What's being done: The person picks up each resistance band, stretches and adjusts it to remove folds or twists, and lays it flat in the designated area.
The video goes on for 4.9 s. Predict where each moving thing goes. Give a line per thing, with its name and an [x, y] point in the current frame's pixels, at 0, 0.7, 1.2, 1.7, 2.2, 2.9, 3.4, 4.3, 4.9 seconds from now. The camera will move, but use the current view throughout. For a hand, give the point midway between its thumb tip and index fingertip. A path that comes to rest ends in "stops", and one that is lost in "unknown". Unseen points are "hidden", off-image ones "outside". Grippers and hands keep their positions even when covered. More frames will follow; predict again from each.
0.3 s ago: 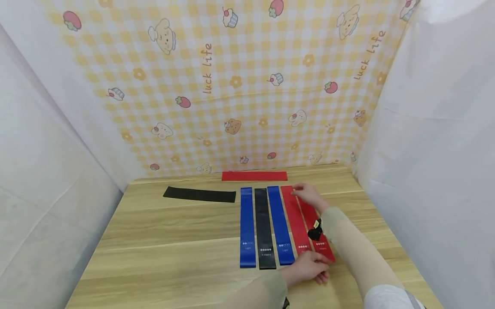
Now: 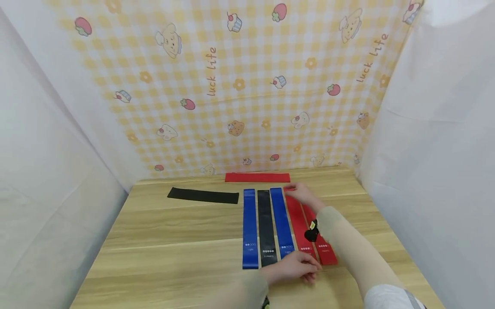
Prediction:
black resistance band: [203, 196] [203, 196] [203, 196] [204, 196] [204, 196] [203, 204] [212, 221] [221, 226] [234, 227]
left hand: [317, 272] [238, 224] [226, 216] [225, 216] [225, 217] [219, 215] [214, 226] [207, 235] [199, 244]
right hand: [282, 191] [253, 200] [236, 204] [233, 203] [233, 204] [224, 211] [233, 209] [248, 205] [266, 208]

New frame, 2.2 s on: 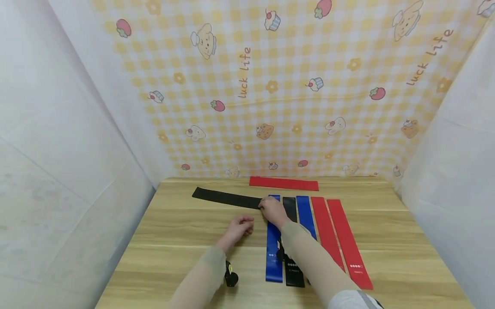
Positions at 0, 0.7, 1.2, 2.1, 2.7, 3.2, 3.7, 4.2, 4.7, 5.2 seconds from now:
black resistance band: [228, 199] [228, 208] [236, 227] [246, 233] [259, 235] [260, 239] [261, 243] stops
left hand: [250, 224] [244, 221] [239, 231] [232, 242] [223, 250] [221, 252] [224, 255] [221, 252] [219, 249] [219, 248]
right hand: [258, 209] [249, 217] [258, 216] [274, 213] [294, 217] [297, 222] [296, 223] [296, 227] [296, 229] [297, 223]

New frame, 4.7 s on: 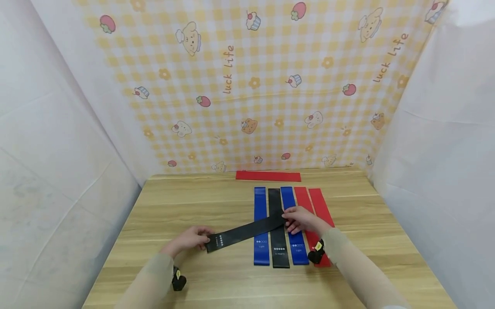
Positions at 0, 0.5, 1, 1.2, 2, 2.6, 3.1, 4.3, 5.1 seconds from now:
black resistance band: [247, 232] [249, 230] [255, 222] [258, 223] [266, 223] [284, 221] [301, 218] [330, 220] [341, 218]
left hand: [208, 239] [209, 237] [217, 244] [221, 246] [233, 254] [258, 255] [281, 254] [331, 261] [353, 261]
right hand: [280, 217] [281, 211] [287, 196] [289, 195] [293, 193] [306, 188] [317, 183] [334, 180] [340, 178]

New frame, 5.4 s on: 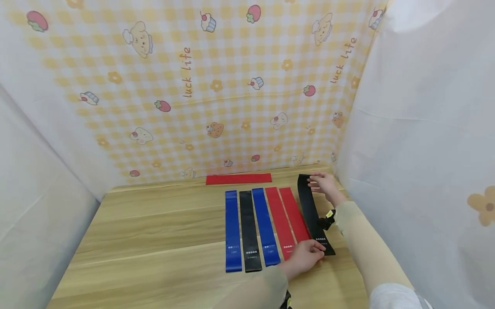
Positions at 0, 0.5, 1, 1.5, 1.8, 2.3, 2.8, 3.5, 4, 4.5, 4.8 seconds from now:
black resistance band: [310, 214] [310, 215] [310, 214] [313, 214] [314, 215] [314, 214] [314, 215] [314, 215] [285, 194] stops
left hand: [324, 255] [330, 261] [332, 262] [330, 262] [330, 263] [330, 263] [330, 264] [330, 265] [307, 258] [250, 231] [220, 212]
right hand: [309, 176] [310, 176] [310, 178] [309, 181] [308, 181] [307, 184] [303, 189] [301, 190] [292, 189] [277, 187] [270, 189]

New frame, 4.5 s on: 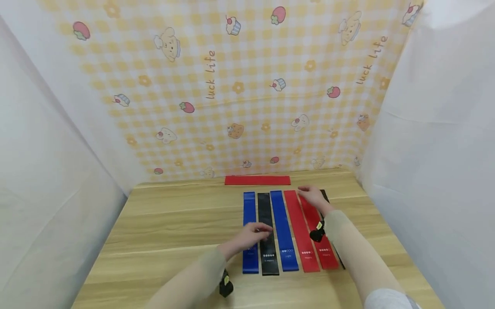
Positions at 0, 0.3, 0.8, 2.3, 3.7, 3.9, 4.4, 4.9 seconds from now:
red resistance band: [258, 180] [258, 180] [258, 180] [250, 180] [230, 185] [227, 185] [218, 193] [217, 205]
left hand: [268, 233] [239, 213] [235, 208] [238, 204] [221, 191] [217, 188] [205, 199] [199, 224]
right hand: [297, 190] [289, 192] [283, 190] [264, 181] [231, 201] [225, 195] [222, 186] [227, 186]

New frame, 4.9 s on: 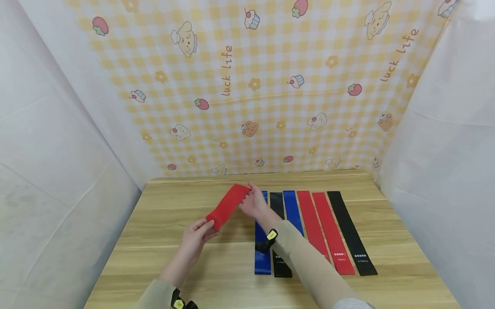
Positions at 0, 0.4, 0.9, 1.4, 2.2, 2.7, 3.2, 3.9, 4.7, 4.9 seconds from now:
red resistance band: [230, 203] [232, 216] [236, 222] [244, 228] [244, 243] [244, 243] [244, 243] [245, 243] [248, 237] [250, 236]
left hand: [213, 223] [215, 239] [211, 246] [208, 250] [202, 256] [201, 255] [199, 255] [200, 258] [202, 246] [204, 243]
right hand: [240, 185] [244, 190] [259, 196] [275, 206] [279, 221] [279, 221] [278, 221] [278, 220] [285, 220] [288, 224]

